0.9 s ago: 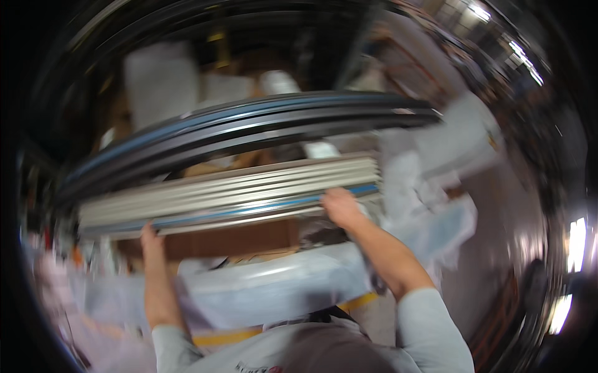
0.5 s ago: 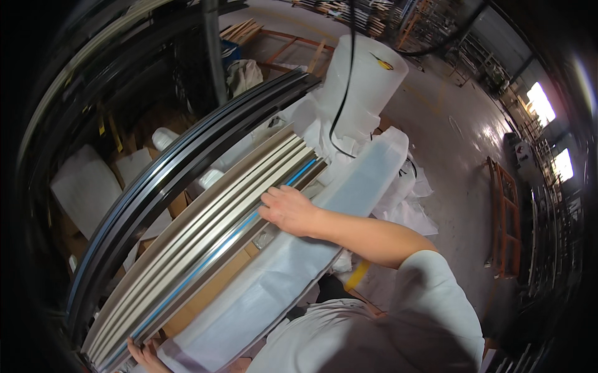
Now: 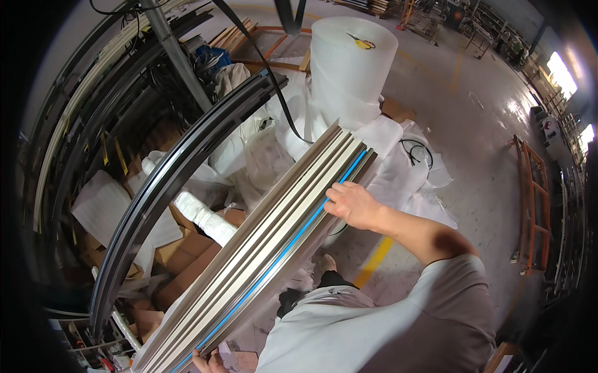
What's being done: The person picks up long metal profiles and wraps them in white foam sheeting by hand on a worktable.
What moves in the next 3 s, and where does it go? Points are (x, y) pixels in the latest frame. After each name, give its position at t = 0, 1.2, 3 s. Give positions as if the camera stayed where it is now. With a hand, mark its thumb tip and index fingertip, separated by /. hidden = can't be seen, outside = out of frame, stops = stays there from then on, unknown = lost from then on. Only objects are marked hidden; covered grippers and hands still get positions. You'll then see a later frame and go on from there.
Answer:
bundle of beige metal profiles with blue stripe: (262, 242) (232, 301) (266, 248)
left hand: (195, 344)/(194, 338) (209, 332)/(216, 334) (239, 238)/(238, 241)
right hand: (336, 212)/(335, 210) (364, 216)/(351, 201) (300, 221)/(314, 233)

